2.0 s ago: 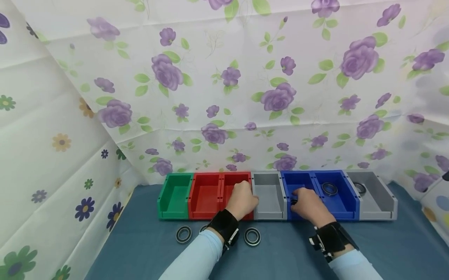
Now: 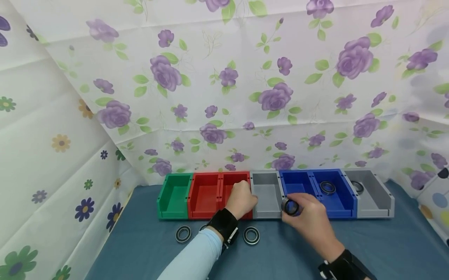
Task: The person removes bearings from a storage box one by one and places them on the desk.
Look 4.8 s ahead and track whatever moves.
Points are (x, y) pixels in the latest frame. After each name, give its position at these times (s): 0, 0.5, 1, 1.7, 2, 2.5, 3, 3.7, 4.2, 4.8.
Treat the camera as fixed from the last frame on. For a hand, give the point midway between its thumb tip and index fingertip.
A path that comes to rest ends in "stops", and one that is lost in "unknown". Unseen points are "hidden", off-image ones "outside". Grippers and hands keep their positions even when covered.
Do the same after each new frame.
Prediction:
black and silver ball bearing: (291, 207) (279, 231) (277, 236) stops
right hand: (281, 203) (268, 229) (268, 236) (267, 231) (273, 212) (314, 178) (320, 183) (317, 187) (318, 187) (320, 189)

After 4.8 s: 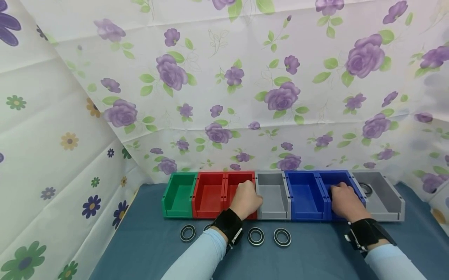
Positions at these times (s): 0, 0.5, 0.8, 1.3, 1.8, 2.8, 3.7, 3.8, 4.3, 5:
black and silver ball bearing: hidden hidden hidden (335, 195) (340, 190) (320, 211) (307, 235) stops
right hand: (327, 191) (327, 195) (329, 200) (329, 196) (328, 189) (307, 209) (297, 235) (296, 235) (296, 234) (310, 201)

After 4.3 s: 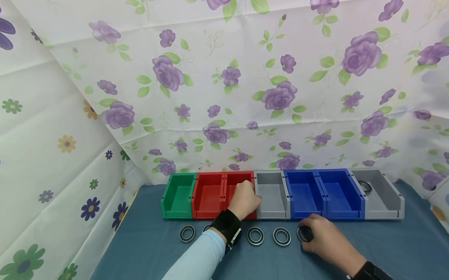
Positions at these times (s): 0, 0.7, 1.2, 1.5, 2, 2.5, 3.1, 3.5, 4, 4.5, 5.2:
black and silver ball bearing: (365, 187) (365, 187) (365, 187) (365, 187) (365, 187) (365, 190) hidden hidden hidden hidden (371, 195)
right hand: (295, 233) (309, 200) (345, 175) (361, 175) (356, 182) (357, 188) (355, 189) unknown

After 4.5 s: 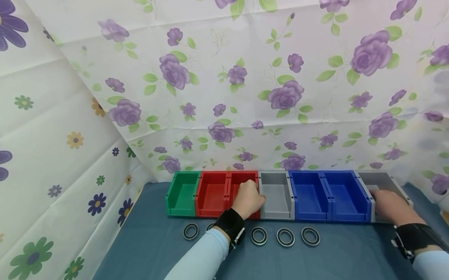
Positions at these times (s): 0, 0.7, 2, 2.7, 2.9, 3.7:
black and silver ball bearing: hidden (379, 198) (370, 204) (343, 231) (341, 234) (339, 234)

